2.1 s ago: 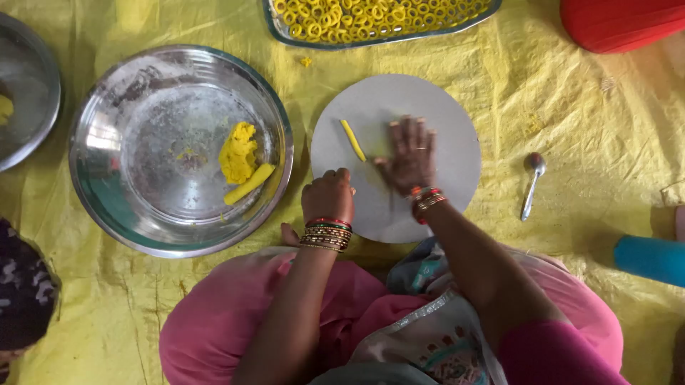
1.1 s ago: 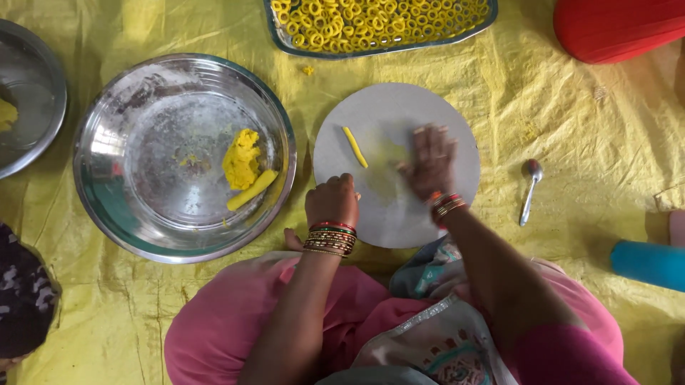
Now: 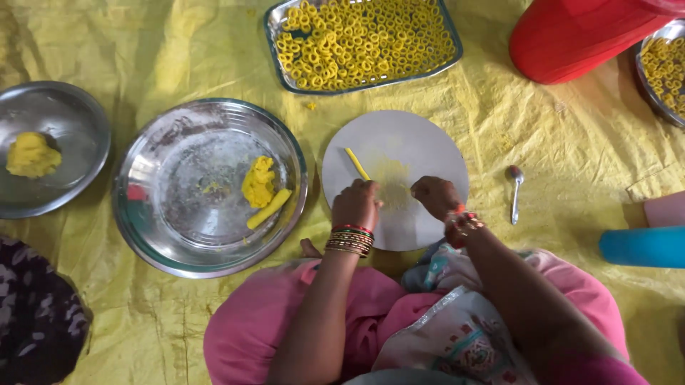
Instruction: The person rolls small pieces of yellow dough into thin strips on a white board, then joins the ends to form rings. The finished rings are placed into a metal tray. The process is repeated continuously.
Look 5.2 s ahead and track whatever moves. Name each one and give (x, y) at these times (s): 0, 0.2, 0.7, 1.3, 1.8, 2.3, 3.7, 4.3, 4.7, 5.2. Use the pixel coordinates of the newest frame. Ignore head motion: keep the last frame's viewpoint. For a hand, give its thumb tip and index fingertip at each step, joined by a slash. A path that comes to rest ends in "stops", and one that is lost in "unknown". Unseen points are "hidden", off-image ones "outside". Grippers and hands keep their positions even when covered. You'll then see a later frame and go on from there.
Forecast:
thin yellow dough strip: (405, 194) (403, 194) (400, 194) (403, 188) (397, 189) (397, 187) (400, 189) (375, 177) (379, 198) (369, 187)
left hand: (380, 202)/(375, 189) (398, 204)/(396, 189) (397, 194)/(394, 188) (397, 195)/(394, 187) (396, 191)/(401, 195) (395, 183)/(390, 183) (399, 194)/(401, 186) (368, 182)/(368, 179) (376, 200)/(373, 198) (363, 190)/(362, 193)
right hand: (413, 192)/(413, 191) (417, 201)/(414, 201) (411, 201)/(404, 194) (418, 185)/(409, 191) (407, 195)/(404, 187) (411, 193)/(404, 193) (413, 203)/(406, 199) (407, 191)/(403, 183) (384, 194)/(381, 192) (381, 181)/(376, 178)

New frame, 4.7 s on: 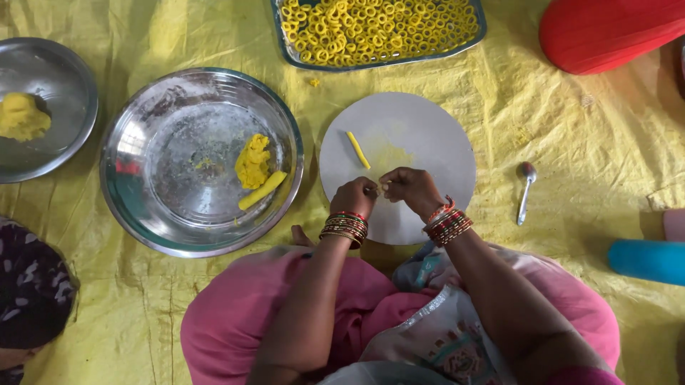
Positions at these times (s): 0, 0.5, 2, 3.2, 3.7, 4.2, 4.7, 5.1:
thin yellow dough strip: (380, 187) (370, 174) hidden hidden hidden hidden hidden hidden
short yellow dough roll: (359, 150) (359, 150) (367, 176) (364, 172) (392, 167) (401, 171) hidden hidden
left hand: (375, 190)/(373, 188) (363, 179)/(362, 181) (351, 180)/(351, 172) (359, 178)/(359, 171) (365, 195)/(353, 173) (358, 195)/(352, 179) stops
right hand: (385, 184)/(382, 182) (383, 169)/(378, 166) (368, 184)/(366, 175) (367, 181)/(365, 171) (398, 172)/(396, 166) (393, 114)/(411, 91) (373, 125)/(397, 99) (370, 128)/(394, 102)

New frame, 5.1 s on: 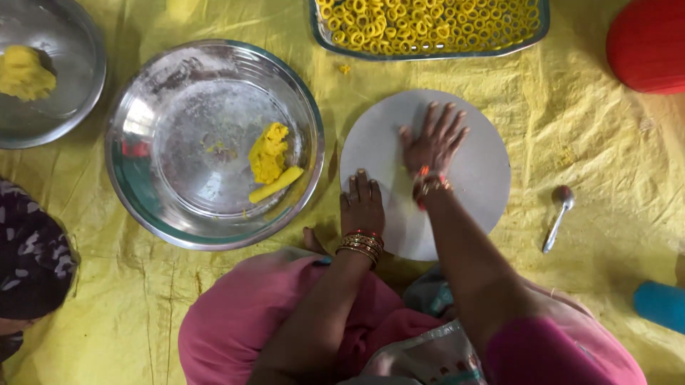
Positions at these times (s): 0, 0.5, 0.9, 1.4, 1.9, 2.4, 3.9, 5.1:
short yellow dough roll: hidden hidden (415, 191) (408, 184) (430, 218) (515, 266) stops
left hand: (374, 200)/(371, 179) (376, 201)/(372, 179) (378, 199)/(374, 178) (377, 198)/(371, 179) (408, 194)/(405, 156) (418, 184)/(416, 150) (459, 240)/(462, 169) (429, 212)/(450, 163)
right hand: (400, 133)/(431, 107) (406, 142)/(437, 118) (416, 180)/(443, 152) (410, 179)/(435, 151) (435, 197)/(430, 186) (436, 205)/(434, 195) (457, 205)/(449, 197) (457, 206)/(444, 199)

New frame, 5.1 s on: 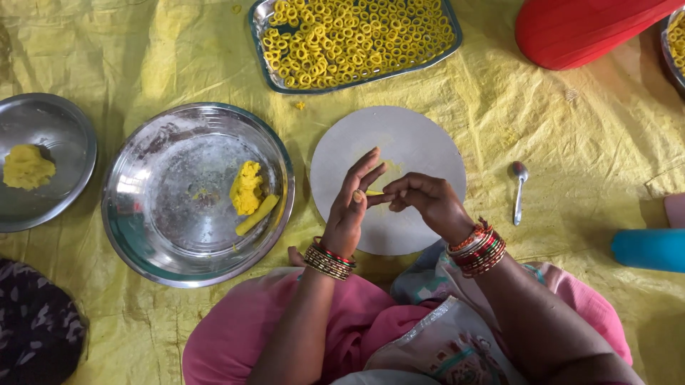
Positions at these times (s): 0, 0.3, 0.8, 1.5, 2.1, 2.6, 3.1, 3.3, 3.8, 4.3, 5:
left hand: (356, 194)/(373, 156) (360, 195)/(374, 157) (359, 196)/(373, 155) (349, 189)/(367, 154) (362, 194)/(370, 157) (408, 211)/(398, 180) (403, 206)/(395, 194) (403, 208)/(394, 196) (402, 210)/(390, 200) (395, 213)/(386, 202) (362, 219)/(346, 216)
right hand: (402, 194)/(390, 192) (398, 198)/(387, 190) (395, 197)/(388, 194) (532, 128)/(541, 98) (534, 147)/(531, 95) (437, 182)/(440, 133) (412, 195)/(416, 141) (412, 196)/(413, 148) (408, 198)/(403, 159) (402, 203)/(394, 164) (430, 198)/(434, 166)

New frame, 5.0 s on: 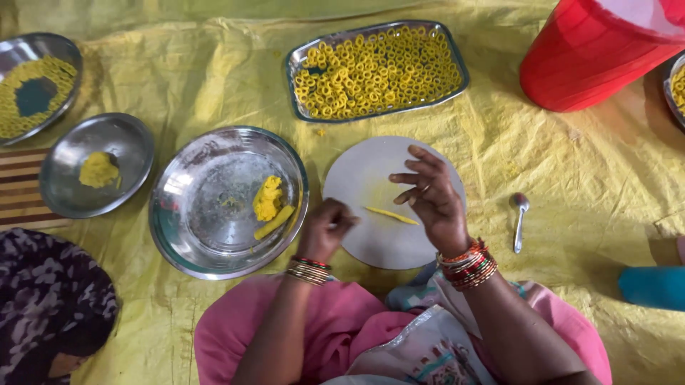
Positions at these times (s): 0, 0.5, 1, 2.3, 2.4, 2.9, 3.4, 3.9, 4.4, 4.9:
small steel spoon: (519, 221) (519, 221) (519, 221) (519, 221) (519, 221) (519, 221) (516, 215) (513, 209) (512, 147) (486, 194)
left hand: (360, 220)/(347, 216) (357, 225)/(351, 224) (496, 223)/(478, 215) (618, 212)/(575, 225) (599, 216)/(566, 226) (482, 206)/(466, 211) (293, 202)/(297, 220) (320, 199)/(305, 204) (322, 221)/(310, 222) (322, 230)/(315, 229)
right hand: (411, 200)/(408, 170) (462, 207)/(481, 162) (514, 212)/(542, 162) outside outside (538, 190)/(546, 193) (508, 222)/(523, 219) (505, 208)/(514, 209) (512, 158)/(515, 146) (486, 205)/(490, 197)

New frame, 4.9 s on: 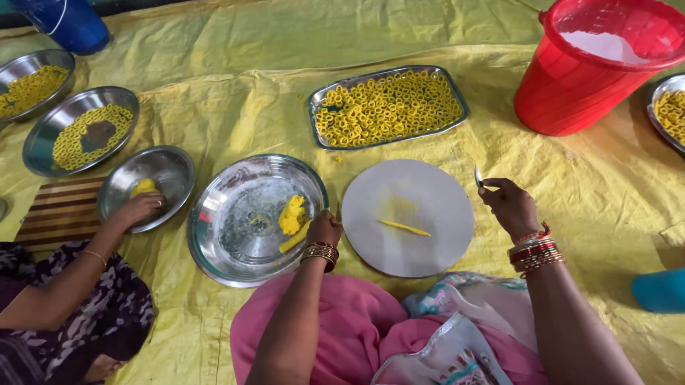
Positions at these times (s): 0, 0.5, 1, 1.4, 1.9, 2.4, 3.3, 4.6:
short yellow dough roll: (405, 227) (405, 227) (405, 227) (389, 215) (385, 216) (388, 212) stops
small steel spoon: (479, 182) (498, 219) stops
left hand: (339, 224)/(333, 223) (336, 222)/(330, 221) (347, 215)/(334, 214) (353, 208)/(337, 209) (349, 200)/(340, 220) (346, 212)/(341, 228) (343, 222)/(339, 220) (348, 222)/(339, 219)
right hand: (482, 195)/(486, 189) (502, 218)/(501, 217) (442, 216)/(448, 205) (392, 209)/(402, 185) (391, 215)/(400, 190) (395, 206)/(407, 182) (392, 210)/(404, 188) (395, 208)/(403, 188)

